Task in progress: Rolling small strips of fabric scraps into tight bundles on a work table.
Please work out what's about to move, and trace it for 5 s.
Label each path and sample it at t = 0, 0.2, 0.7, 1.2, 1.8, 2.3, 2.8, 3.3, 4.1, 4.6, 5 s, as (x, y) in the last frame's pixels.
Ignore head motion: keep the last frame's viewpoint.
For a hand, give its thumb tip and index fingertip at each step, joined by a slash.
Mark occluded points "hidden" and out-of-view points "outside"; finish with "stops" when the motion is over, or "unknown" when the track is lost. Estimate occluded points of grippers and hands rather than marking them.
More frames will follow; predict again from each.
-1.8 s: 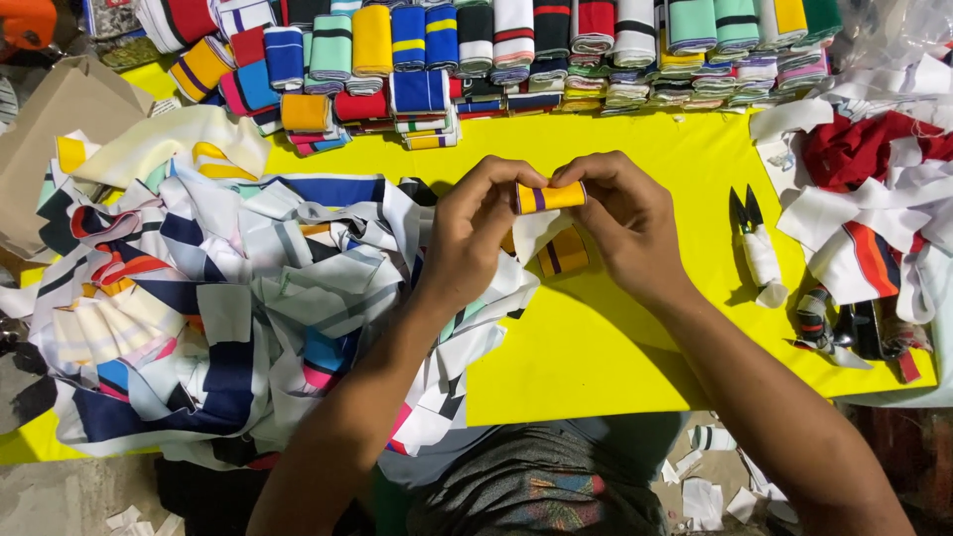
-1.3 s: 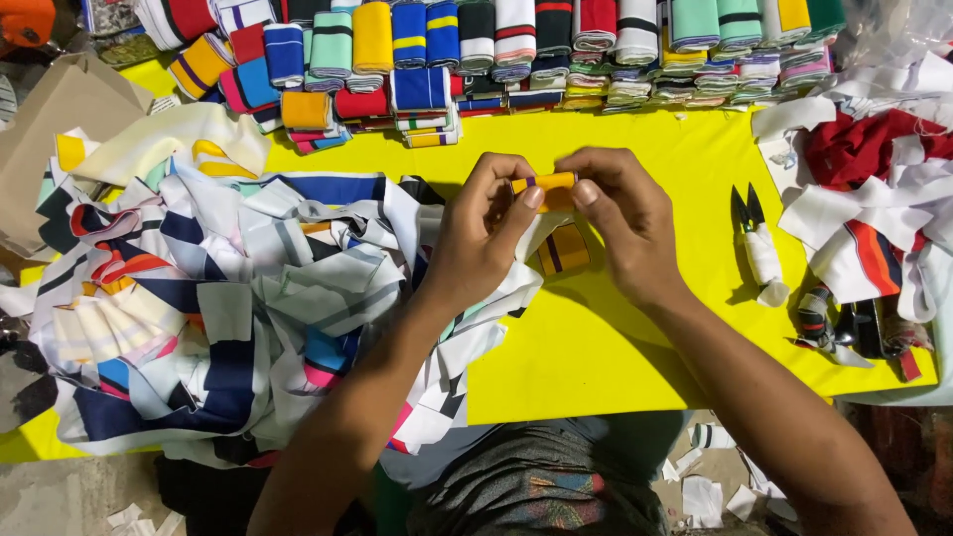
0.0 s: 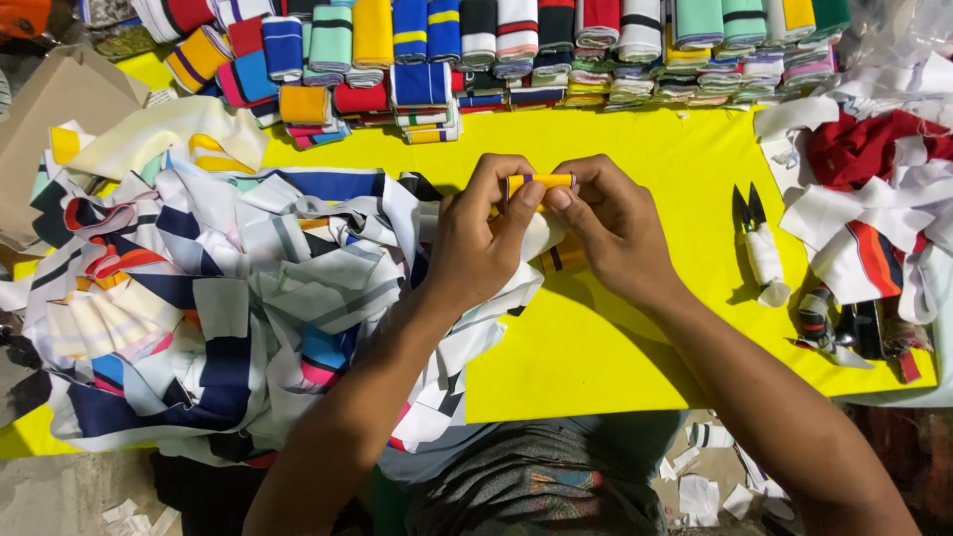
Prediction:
left hand: (533, 189)/(532, 183) (534, 193)/(534, 186) (540, 206)/(536, 178) (507, 196)/(529, 180) (537, 198)/(529, 159) (539, 198)/(540, 172) (538, 195)/(541, 174) (536, 195)/(540, 171) (542, 201)/(542, 175) (533, 192)/(535, 175) (540, 197)/(534, 181)
right hand: (561, 193)/(548, 185) (563, 190)/(550, 187) (568, 188)/(557, 176) (577, 197)/(563, 182) (564, 186)/(551, 169) (564, 183)/(550, 170) (562, 192)/(551, 181) (559, 194)/(551, 175) (587, 193)/(560, 178) (564, 187)/(549, 172) (562, 192)/(546, 180)

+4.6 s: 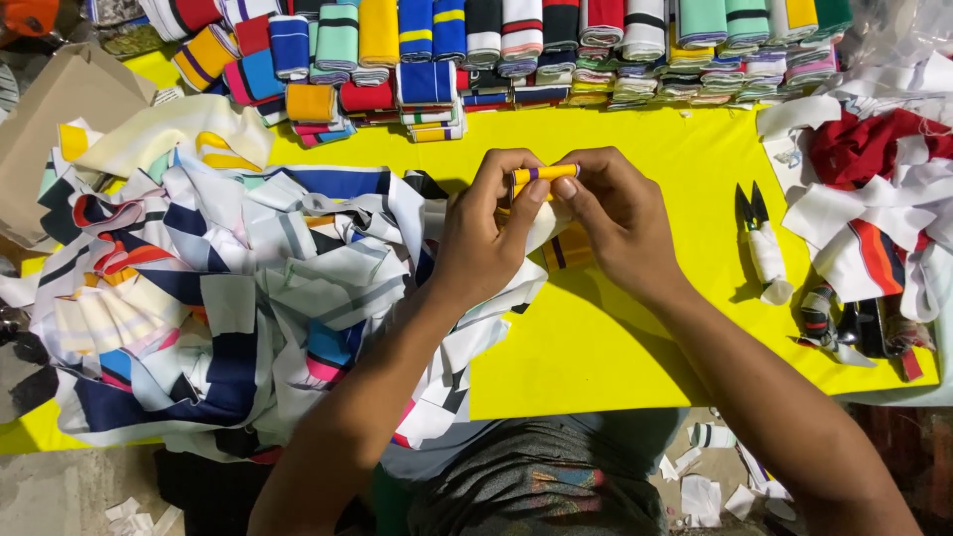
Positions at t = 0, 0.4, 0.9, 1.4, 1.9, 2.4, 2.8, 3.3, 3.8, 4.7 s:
right hand: (567, 185)/(552, 170) (565, 190)/(549, 178) (562, 193)/(553, 174) (562, 194)/(557, 171) (579, 183)/(563, 169) (562, 182)/(544, 153) (563, 190)/(546, 167) (564, 191)/(559, 183) (568, 185)/(564, 170) (567, 196)/(571, 168)

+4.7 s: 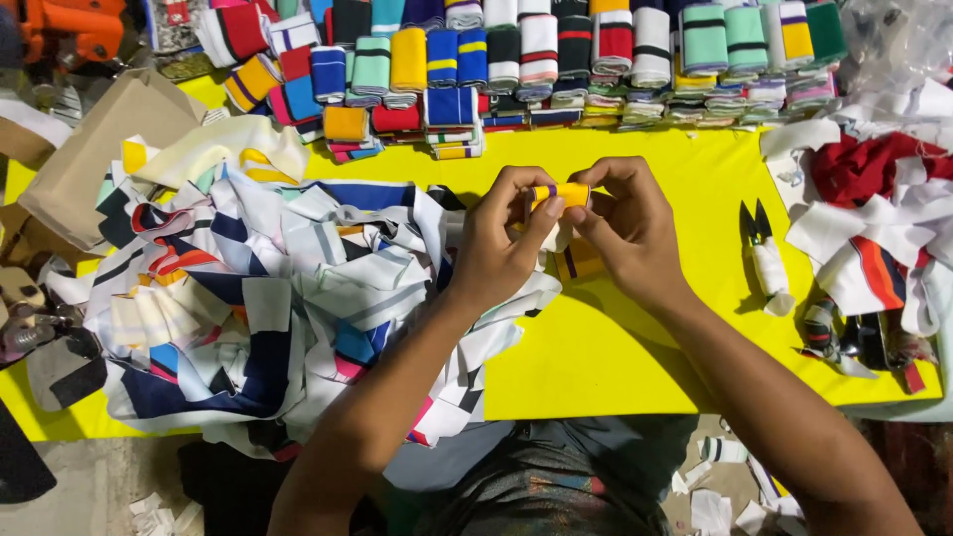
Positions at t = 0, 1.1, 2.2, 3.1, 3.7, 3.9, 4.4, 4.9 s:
yellow fabric strip roll with purple stripe: (560, 197) (557, 190) (557, 186) (554, 191) (553, 208) (556, 203) (548, 197) (690, 101)
left hand: (554, 206)/(550, 186) (548, 194)/(554, 184) (543, 196)/(549, 181) (540, 201)/(544, 186) (516, 210)/(535, 192) (527, 201)/(541, 181) (553, 212)/(542, 187) (571, 250)/(579, 231)
right hand: (576, 209)/(580, 183) (573, 205)/(562, 194) (570, 206)/(561, 187) (567, 210)/(558, 191) (578, 210)/(565, 194) (585, 212)/(566, 197) (565, 215)/(549, 199) (699, 131)/(697, 110)

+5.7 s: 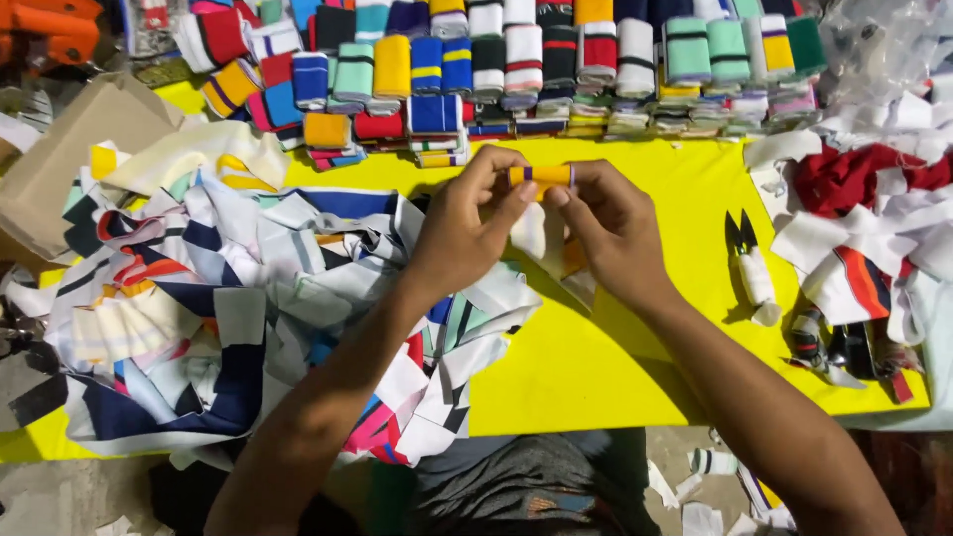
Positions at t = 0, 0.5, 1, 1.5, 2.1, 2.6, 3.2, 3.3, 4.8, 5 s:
yellow fabric strip roll with purple stripe: (541, 176) (538, 189) (533, 207) (537, 193) (538, 193) (543, 189) (533, 201) (535, 193) (536, 203) (537, 195)
left hand: (531, 191)/(529, 175) (528, 211)/(528, 187) (525, 212)/(528, 194) (530, 213)/(530, 197) (530, 211)/(529, 194) (531, 216)/(530, 183) (540, 218)/(534, 189) (537, 214)/(530, 189) stops
right hand: (558, 192)/(551, 180) (555, 204)/(549, 177) (563, 214)/(549, 188) (555, 206)/(544, 196) (556, 205)/(547, 192) (558, 201)/(548, 181) (564, 202)/(545, 180) (561, 201)/(548, 167) (575, 204)/(550, 184) (560, 206)/(546, 172)

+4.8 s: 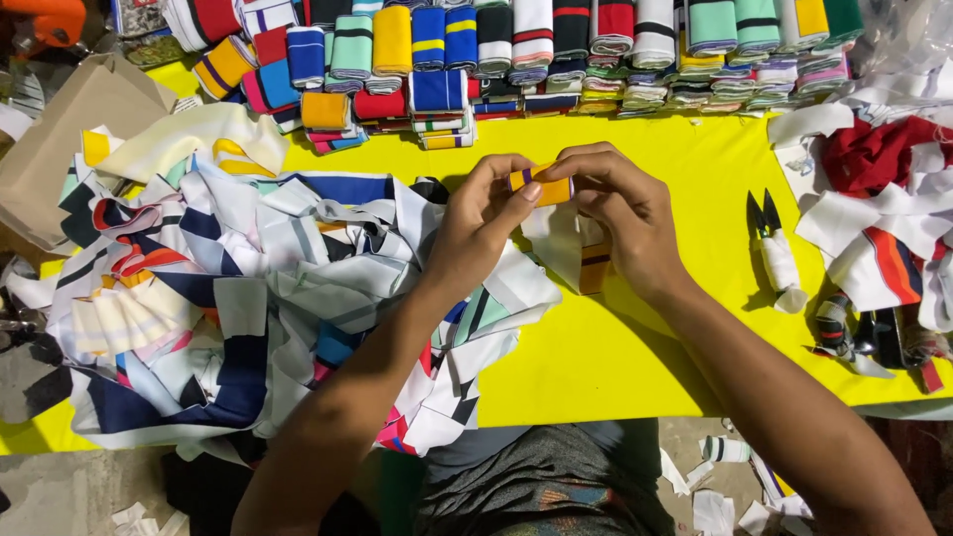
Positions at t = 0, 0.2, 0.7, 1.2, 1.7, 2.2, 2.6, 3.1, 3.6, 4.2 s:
left hand: (533, 194)/(531, 167) (539, 194)/(535, 166) (527, 185)/(527, 165) (537, 194)/(533, 167) (533, 190)/(535, 155) (533, 195)/(536, 163) (543, 203)/(537, 165) (534, 198)/(531, 173) (507, 178)/(531, 151) (534, 193)/(529, 165)
right hand: (583, 186)/(557, 165) (567, 188)/(552, 152) (559, 189)/(545, 141) (565, 193)/(556, 177) (564, 190)/(556, 163) (594, 192)/(570, 160) (564, 202)/(545, 187) (560, 195)/(549, 178) (572, 187)/(564, 161) (555, 195)/(546, 167)

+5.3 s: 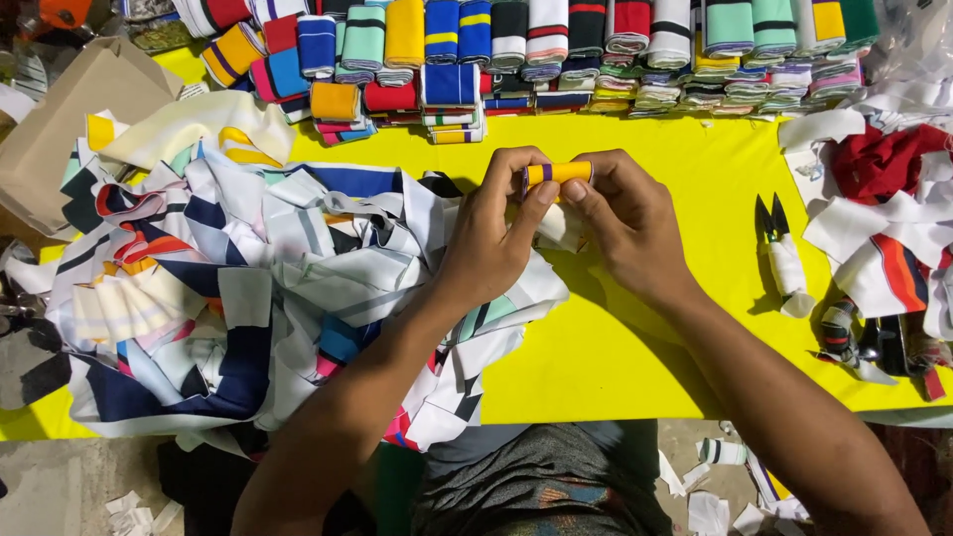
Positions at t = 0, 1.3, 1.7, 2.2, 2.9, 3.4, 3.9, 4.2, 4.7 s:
left hand: (545, 190)/(545, 167) (547, 190)/(544, 169) (541, 186)/(539, 165) (538, 197)/(541, 165) (553, 197)/(550, 147) (555, 195)/(554, 163) (547, 191)/(540, 150) (547, 193)/(546, 151) (549, 190)/(544, 169)
right hand: (575, 188)/(562, 175) (580, 182)/(567, 165) (568, 192)/(560, 164) (581, 192)/(579, 167) (578, 190)/(568, 168) (577, 190)/(572, 162) (586, 205)/(572, 155) (569, 193)/(555, 171) (576, 191)/(564, 170)

